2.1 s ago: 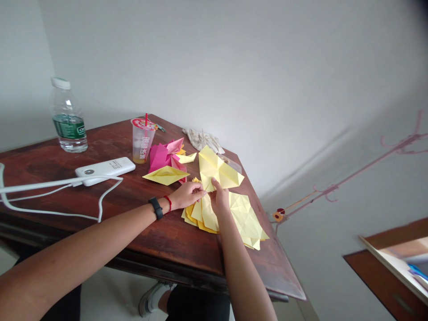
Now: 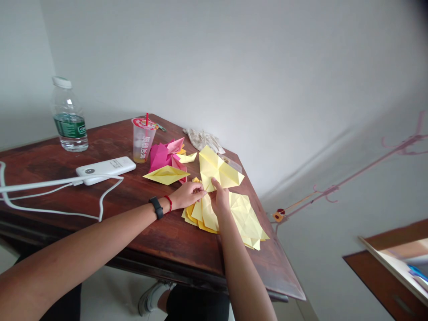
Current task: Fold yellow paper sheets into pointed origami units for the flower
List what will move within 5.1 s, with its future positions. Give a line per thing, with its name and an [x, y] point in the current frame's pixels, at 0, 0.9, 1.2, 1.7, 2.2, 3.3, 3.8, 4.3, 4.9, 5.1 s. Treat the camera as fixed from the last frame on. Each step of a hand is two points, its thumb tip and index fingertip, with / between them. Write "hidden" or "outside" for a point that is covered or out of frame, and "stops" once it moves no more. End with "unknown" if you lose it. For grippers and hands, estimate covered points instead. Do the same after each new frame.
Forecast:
pale yellow creased origami sheet: [217, 173] [203, 171] [206, 173] [206, 174] [204, 176] [205, 175] [206, 175] [207, 178] [212, 179] [213, 182]
left hand: [208, 193]/[200, 199] [197, 172]/[193, 168] [193, 170]/[190, 154] [192, 170]/[190, 158] [187, 174]/[189, 169] [191, 166]/[188, 165] [189, 167]/[190, 168] [197, 168]/[195, 170] [196, 181]/[201, 180] [192, 168]/[198, 181]
right hand: [213, 179]/[214, 174] [214, 178]/[213, 177] [220, 178]/[225, 177] [221, 178]/[228, 181] [223, 183]/[225, 182] [223, 181]/[224, 183] [222, 182]/[226, 183] [220, 182]/[225, 183] [223, 178]/[228, 178] [225, 177]/[227, 181]

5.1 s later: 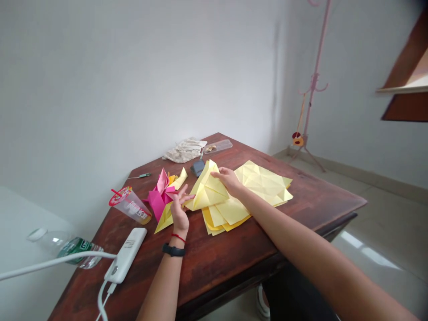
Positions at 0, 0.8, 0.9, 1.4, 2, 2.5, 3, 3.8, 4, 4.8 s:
pale yellow creased origami sheet: [207, 187] [204, 196] [197, 192] [184, 192] [191, 187] [192, 193] [196, 190] [199, 185] [195, 185] [170, 186]
left hand: [179, 196]/[196, 198] [197, 196]/[196, 200] [190, 194]/[189, 197] [178, 194]/[178, 194] [182, 192]/[187, 195] [185, 193]/[178, 186] [185, 191]/[185, 182] [206, 198]/[201, 191] [203, 197]/[200, 191] [188, 192]/[186, 192]
right hand: [211, 174]/[216, 175] [205, 178]/[204, 184] [208, 177]/[200, 183] [192, 204]/[188, 192] [196, 193]/[196, 186] [198, 196]/[195, 176] [198, 190]/[199, 188] [202, 181]/[211, 179] [203, 178]/[207, 181] [195, 193]/[197, 194]

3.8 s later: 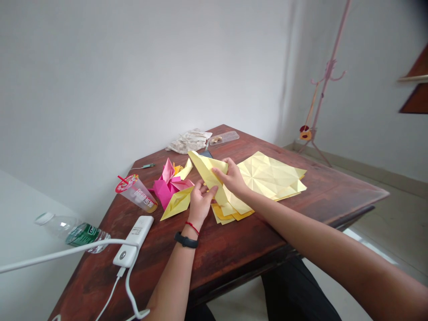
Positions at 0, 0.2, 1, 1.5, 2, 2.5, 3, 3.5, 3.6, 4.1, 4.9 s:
pale yellow creased origami sheet: [209, 173] [205, 173] [180, 173] [181, 183] [182, 175] [178, 175] [179, 174] [179, 174] [180, 173] [182, 168] [187, 174]
left hand: [217, 186]/[210, 180] [214, 185]/[209, 180] [199, 180]/[195, 179] [203, 182]/[194, 171] [206, 182]/[201, 174] [199, 180]/[196, 176] [200, 180]/[199, 177] [205, 183]/[202, 182] [204, 182]/[203, 182] [203, 181]/[202, 182] [197, 179]/[194, 176]
right hand: [212, 169]/[221, 167] [214, 166]/[218, 169] [205, 181]/[207, 182] [207, 178]/[211, 176] [206, 178]/[209, 179] [203, 186]/[206, 180] [204, 180]/[208, 184] [204, 181]/[208, 185] [204, 181]/[208, 185] [203, 184]/[210, 192] [202, 182]/[211, 194]

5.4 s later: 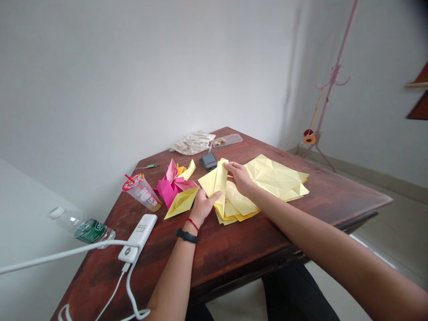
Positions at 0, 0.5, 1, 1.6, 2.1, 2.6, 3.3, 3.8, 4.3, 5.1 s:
pale yellow creased origami sheet: [215, 183] [212, 185] [212, 190] [222, 205] [224, 203] [220, 206] [210, 229] [208, 223] [205, 230] [204, 241]
left hand: [225, 193]/[222, 186] [213, 185]/[213, 185] [214, 188]/[215, 187] [211, 187]/[218, 187] [214, 188]/[219, 191] [216, 194]/[218, 190] [207, 212]/[211, 204] [202, 205]/[205, 199] [203, 210]/[208, 209] [206, 213]/[207, 220]
right hand: [223, 164]/[226, 169] [223, 169]/[226, 168] [220, 171]/[221, 173] [226, 183]/[227, 185] [227, 183]/[227, 187] [222, 183]/[226, 184] [212, 196]/[214, 196] [206, 195]/[204, 197] [214, 202]/[206, 205] [204, 209]/[206, 210]

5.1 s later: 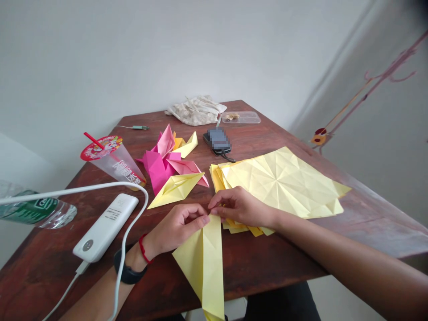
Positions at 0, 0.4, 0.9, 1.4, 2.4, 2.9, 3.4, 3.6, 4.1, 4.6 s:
pale yellow creased origami sheet: [204, 263] [202, 261] [209, 259] [216, 196] [217, 214] [217, 212] [215, 215] [214, 213] [212, 208] [226, 187]
left hand: [211, 219]/[209, 225] [209, 216]/[206, 225] [217, 211]/[210, 221] [207, 164]/[206, 169] [208, 176]/[212, 180] [207, 175]/[210, 179] [210, 177]/[212, 181] [209, 175]/[211, 179] [209, 173]/[209, 175] [232, 190]/[221, 165]
right hand: [210, 214]/[211, 212] [212, 207]/[222, 218] [222, 199]/[228, 212] [230, 206]/[225, 203] [229, 217]/[212, 206] [227, 212]/[214, 209] [222, 217]/[211, 209] [222, 209]/[213, 209] [222, 210]/[217, 211] [224, 189]/[216, 183]

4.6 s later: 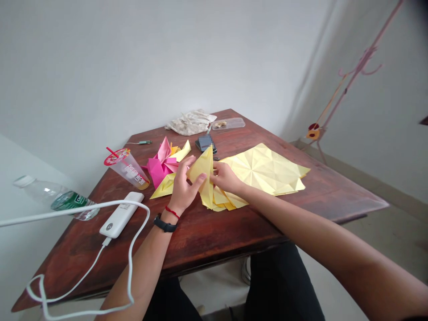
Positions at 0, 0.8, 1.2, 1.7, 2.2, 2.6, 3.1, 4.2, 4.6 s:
pale yellow creased origami sheet: [203, 175] [200, 172] [205, 170] [203, 173] [201, 167] [199, 171] [200, 173] [200, 164] [198, 170]
left hand: [205, 175]/[197, 159] [196, 177]/[191, 154] [198, 177]/[197, 156] [192, 175]/[196, 159] [189, 175]/[192, 167] [184, 171]/[190, 165] [195, 173]/[193, 167] [195, 173]/[197, 171] [187, 166]/[186, 171]
right hand: [202, 177]/[198, 174] [205, 175]/[198, 164] [205, 175]/[206, 173] [209, 170]/[210, 167] [214, 167]/[203, 159] [206, 171]/[203, 159] [204, 173]/[204, 157] [212, 160]/[217, 161] [210, 163]/[213, 165]

